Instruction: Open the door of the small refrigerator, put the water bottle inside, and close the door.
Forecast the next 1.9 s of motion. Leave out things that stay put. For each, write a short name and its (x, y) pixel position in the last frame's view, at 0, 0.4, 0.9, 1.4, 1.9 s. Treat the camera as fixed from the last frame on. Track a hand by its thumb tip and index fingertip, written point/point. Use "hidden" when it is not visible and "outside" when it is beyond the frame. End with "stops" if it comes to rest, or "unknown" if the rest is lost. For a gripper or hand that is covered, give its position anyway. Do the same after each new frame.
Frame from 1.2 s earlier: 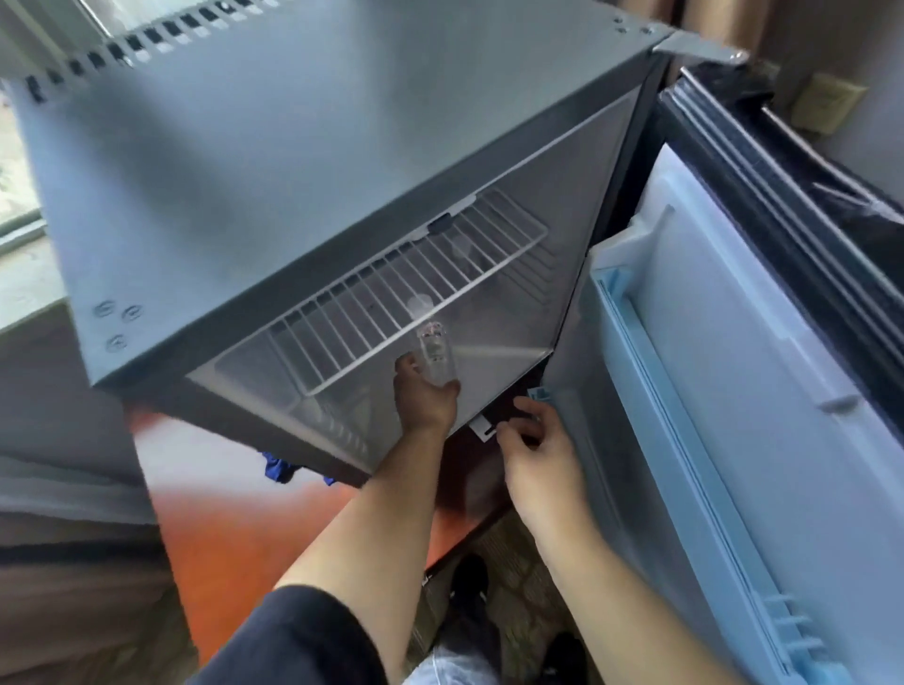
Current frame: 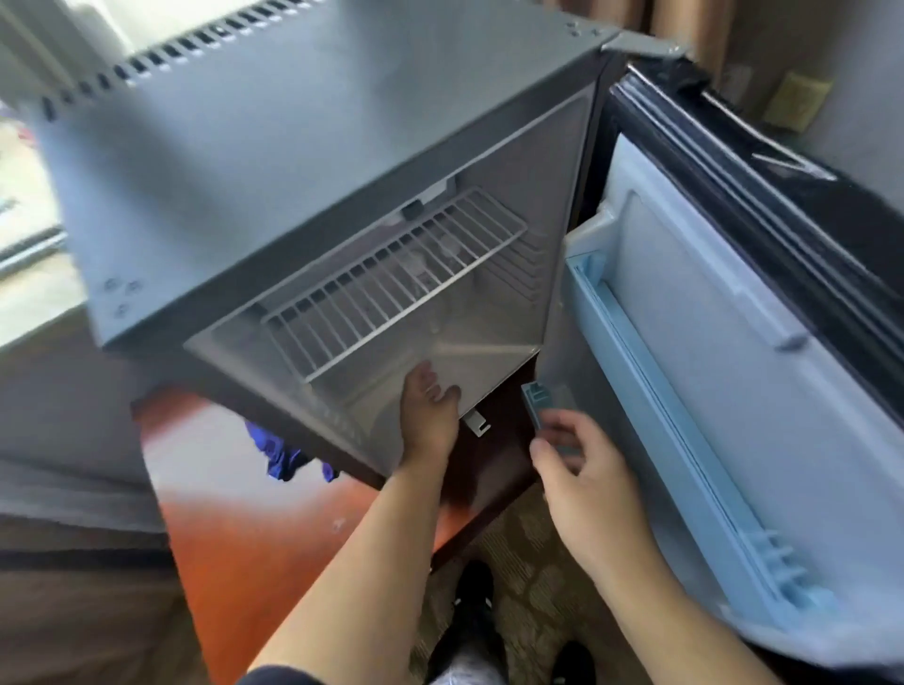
black mini fridge door: (720, 381) (720, 381) (752, 400) (624, 433) (511, 392)
left hand: (457, 395)/(436, 370) (504, 420)/(502, 377) (889, 666)/(887, 560) outside (343, 641)/(425, 553)
right hand: (534, 444)/(533, 417) (585, 560)/(566, 513) unknown

